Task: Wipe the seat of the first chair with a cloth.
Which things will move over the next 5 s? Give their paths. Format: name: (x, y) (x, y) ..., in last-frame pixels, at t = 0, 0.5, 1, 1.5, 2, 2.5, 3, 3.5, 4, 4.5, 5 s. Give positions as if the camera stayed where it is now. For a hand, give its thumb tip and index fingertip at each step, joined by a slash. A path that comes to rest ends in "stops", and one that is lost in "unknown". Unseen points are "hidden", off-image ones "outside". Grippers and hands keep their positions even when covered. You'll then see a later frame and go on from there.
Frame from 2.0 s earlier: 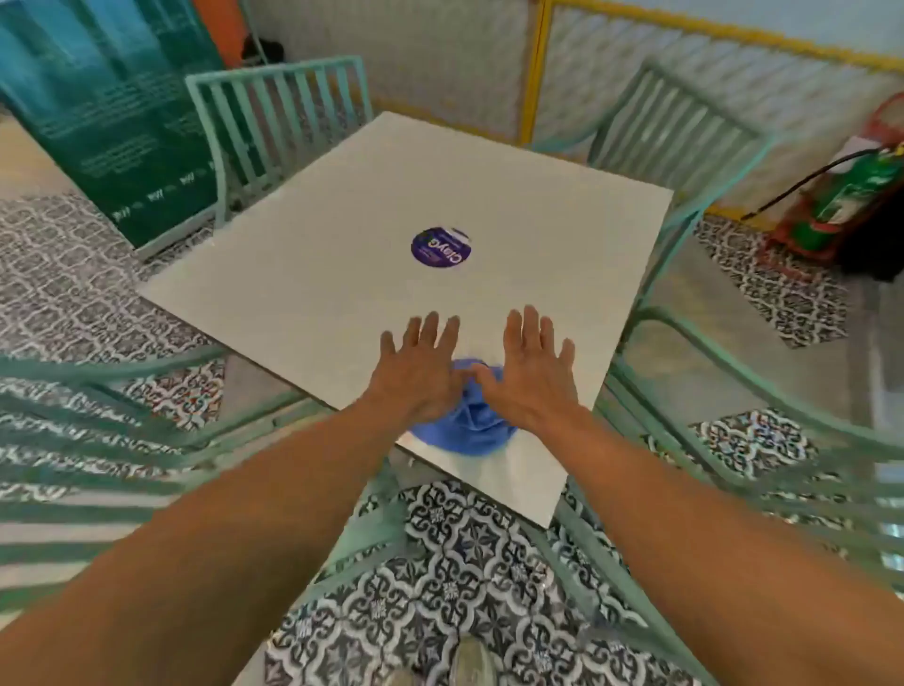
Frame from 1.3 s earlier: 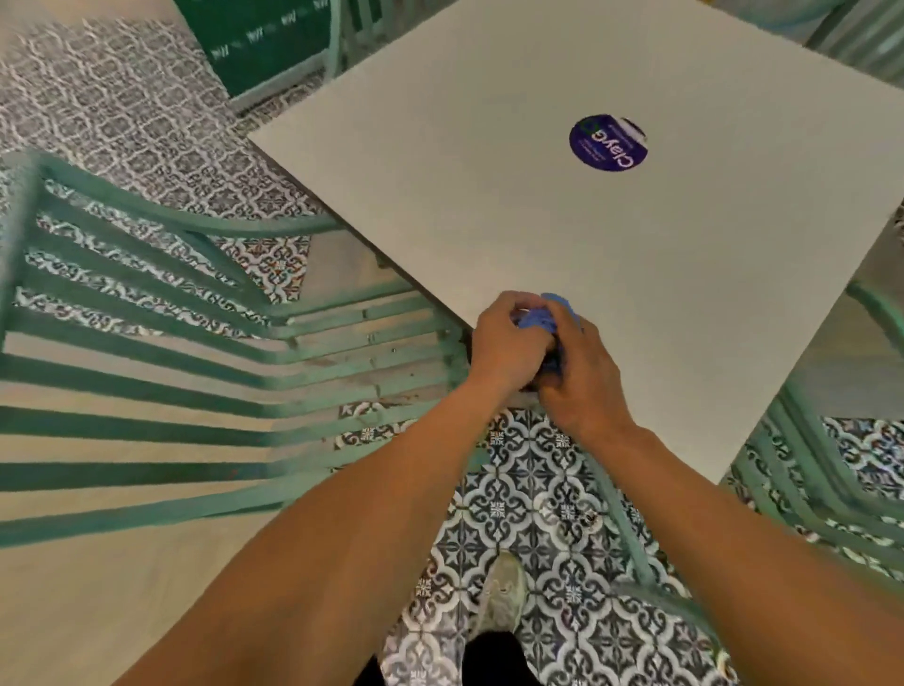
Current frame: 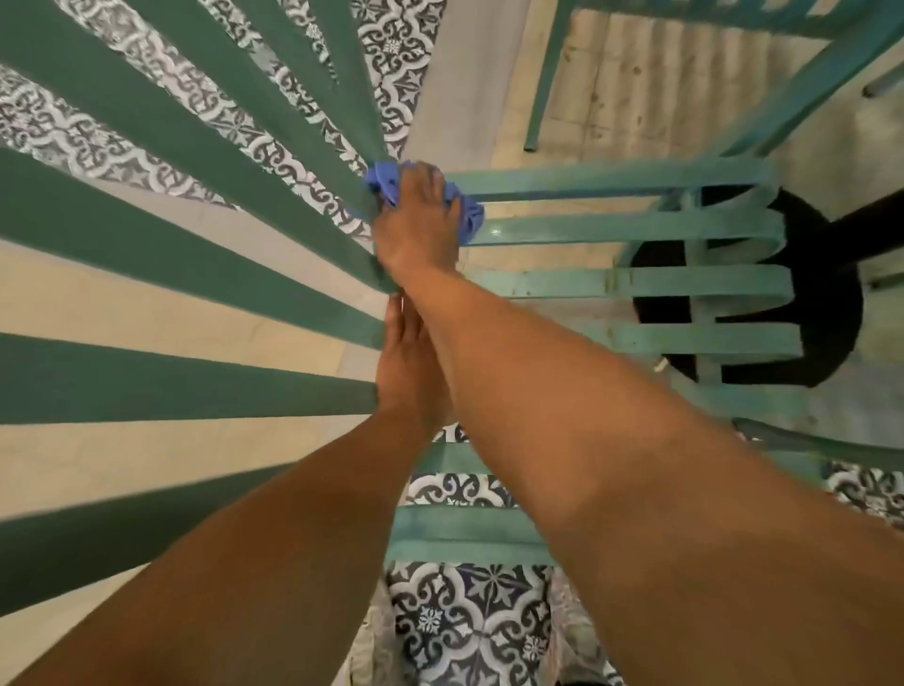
blue cloth: (424, 197) (697, 212) (687, 262) (433, 289) (578, 320) (743, 348) (661, 416) (445, 403) (506, 481) (746, 511) (656, 487)
left hand: (456, 338)/(434, 281) (487, 340)/(441, 323) (486, 342)/(441, 327) (458, 350)/(442, 317) (472, 340)/(435, 329) (461, 320)/(447, 328) (480, 335)/(455, 323) (480, 333)/(448, 325) (484, 333)/(451, 326) (485, 338)/(453, 340) (486, 338)/(458, 332)
right hand: (387, 205)/(403, 170) (677, 215)/(706, 190) (700, 301)/(710, 242) (425, 309)/(426, 267) (559, 366)/(539, 308) (727, 382)/(744, 333) (706, 466)/(641, 411) (421, 443)/(386, 399) (516, 524)/(453, 492) (808, 576)/(704, 535) (712, 521)/(650, 493)

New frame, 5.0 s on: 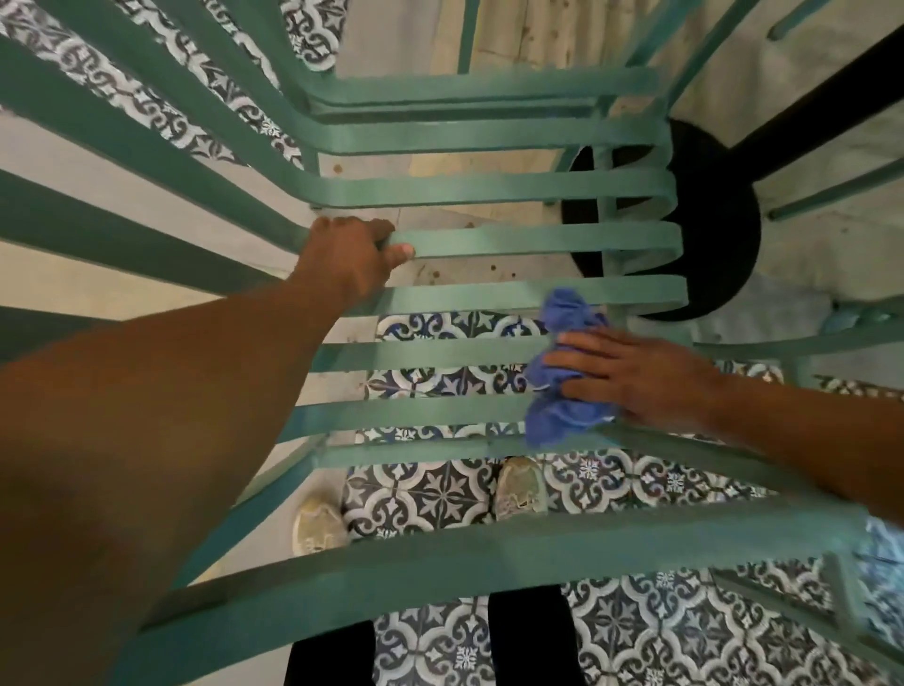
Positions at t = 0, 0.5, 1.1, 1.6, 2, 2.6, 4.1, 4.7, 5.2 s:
blue cloth: (565, 368) (385, 330) (381, 197) (479, 171) (561, 172) outside hidden outside outside
left hand: (410, 244)/(386, 244) (410, 246)/(392, 232) (398, 234)/(380, 223) (394, 253)/(385, 225) (387, 269)/(393, 223) outside/(860, 388) unknown
right hand: (612, 393)/(561, 374) (401, 341)/(374, 333) (380, 218)/(365, 166) (424, 164)/(417, 119) (563, 201)/(558, 152) outside unknown

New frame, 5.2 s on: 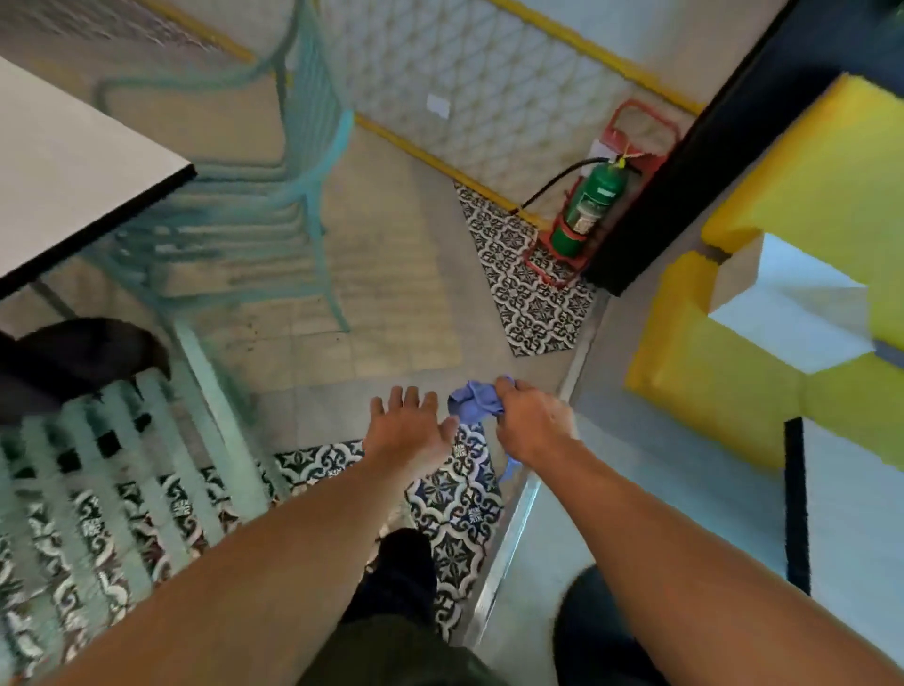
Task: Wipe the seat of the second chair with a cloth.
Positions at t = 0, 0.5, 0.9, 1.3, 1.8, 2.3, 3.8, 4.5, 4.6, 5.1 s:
blue cloth: (479, 405) (225, 319) outside outside outside outside outside (77, 584) (60, 488) (92, 548)
left hand: (453, 413)/(429, 391) (210, 329)/(183, 343) (80, 502)/(22, 560) (127, 557)/(82, 609) (127, 555)/(128, 595) (152, 562)/(136, 591) (138, 552)/(123, 593) (148, 559)/(129, 584) (138, 547)/(136, 589) (144, 552)/(130, 577)
right hand: (505, 413)/(500, 387) (249, 310)/(220, 306) (16, 405)/outside outside (11, 494)/outside (23, 540)/outside (46, 662)/outside (119, 553)/(83, 581) (99, 469)/(53, 488) (132, 527)/(99, 559)

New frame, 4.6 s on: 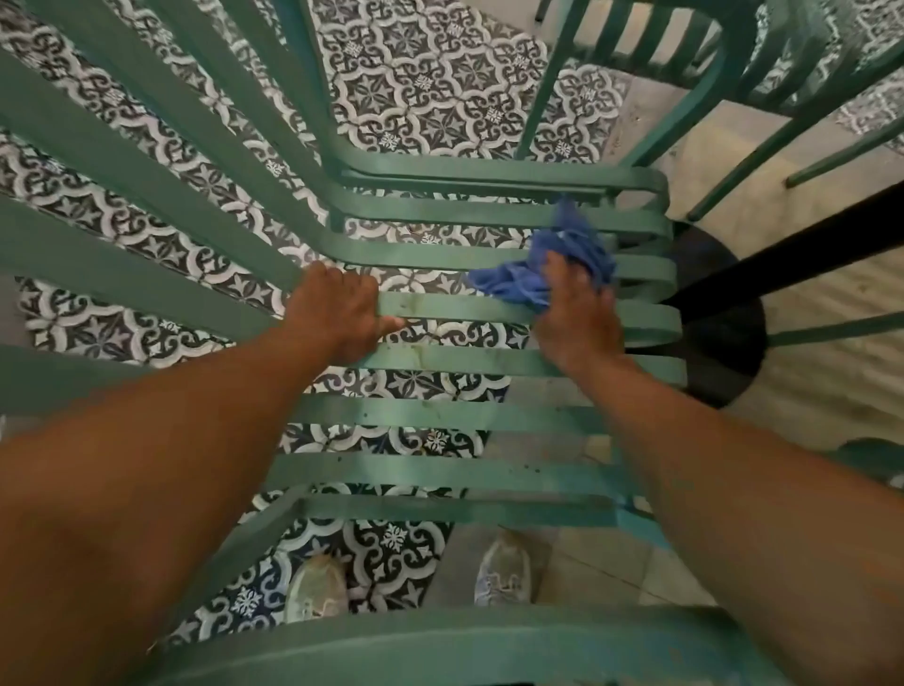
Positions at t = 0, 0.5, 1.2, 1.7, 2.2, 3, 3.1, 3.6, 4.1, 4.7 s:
blue cloth: (551, 265) (443, 269) (506, 294) (389, 343) (468, 394) (333, 436) (361, 447) (391, 453) (460, 468) (546, 322)
left hand: (408, 315)/(367, 293) (398, 318)/(388, 293) (402, 313)/(364, 286) (387, 306)/(364, 286) (404, 318)/(363, 287) (401, 324)/(354, 288) (398, 325)/(349, 291) (401, 328)/(354, 296) (405, 328)/(364, 299) (404, 330)/(373, 297)
right hand: (553, 311)/(554, 258) (442, 318)/(424, 272) (503, 323)/(492, 283) (358, 393)/(350, 357) (456, 446)/(416, 406) (338, 484)/(296, 456) (386, 483)/(347, 457) (387, 512)/(345, 489) (477, 482)/(453, 457) (554, 331)/(573, 307)

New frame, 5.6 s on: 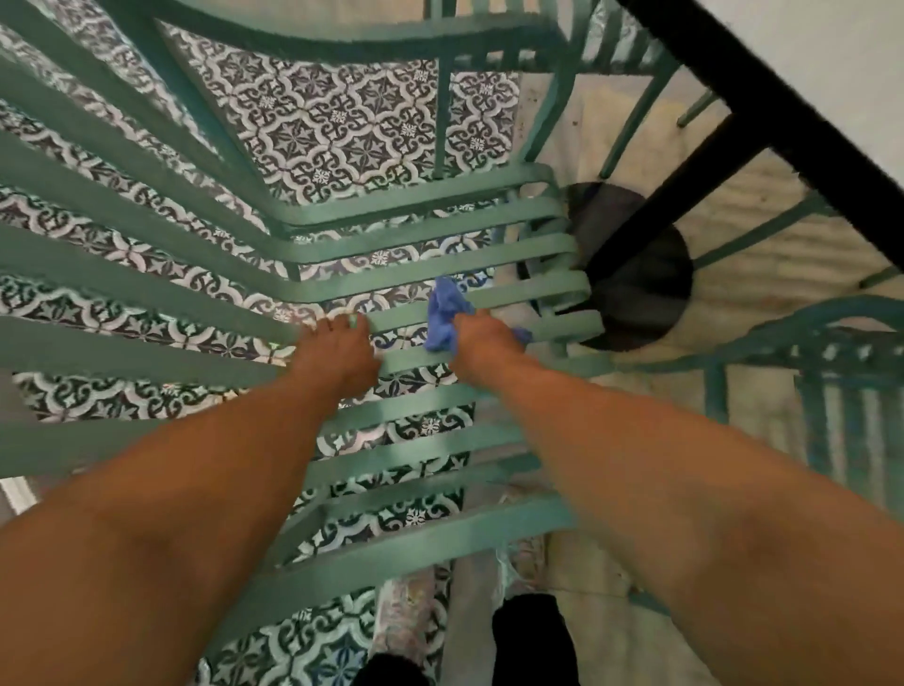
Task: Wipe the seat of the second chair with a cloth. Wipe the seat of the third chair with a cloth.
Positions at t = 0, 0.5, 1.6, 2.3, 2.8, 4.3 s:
blue cloth: (455, 318) (586, 381) hidden hidden outside outside
left hand: (379, 354)/(360, 321) (538, 377)/(532, 267) unknown
right hand: (457, 354)/(459, 325) (635, 434)/(639, 339) unknown

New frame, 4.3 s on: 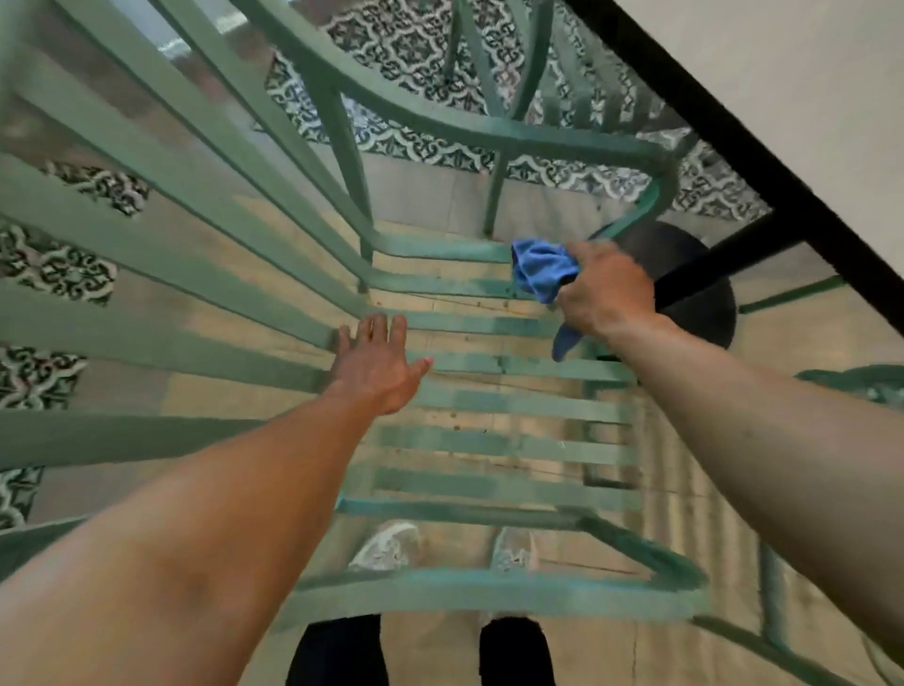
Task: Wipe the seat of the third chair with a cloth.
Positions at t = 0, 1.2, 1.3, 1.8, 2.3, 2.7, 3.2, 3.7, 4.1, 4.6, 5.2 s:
blue cloth: (548, 276) (600, 292) (594, 287) (579, 319) (542, 326) (478, 358) (593, 364) (497, 429) (401, 440) (517, 482) (526, 426)
left hand: (427, 352)/(397, 307) (430, 327)/(400, 312) (430, 327)/(401, 312) (430, 328)/(400, 314) (430, 327)/(400, 312) (423, 331)/(401, 311) (432, 329)/(401, 311) stops
right hand: (568, 298)/(558, 271) (615, 312)/(615, 287) (590, 307)/(598, 285) (587, 346)/(588, 318) (547, 355)/(552, 320) (479, 386)/(474, 355) (584, 395)/(597, 365) (513, 449)/(505, 425) (370, 464)/(360, 427) (499, 498)/(490, 480) (536, 440)/(539, 417)

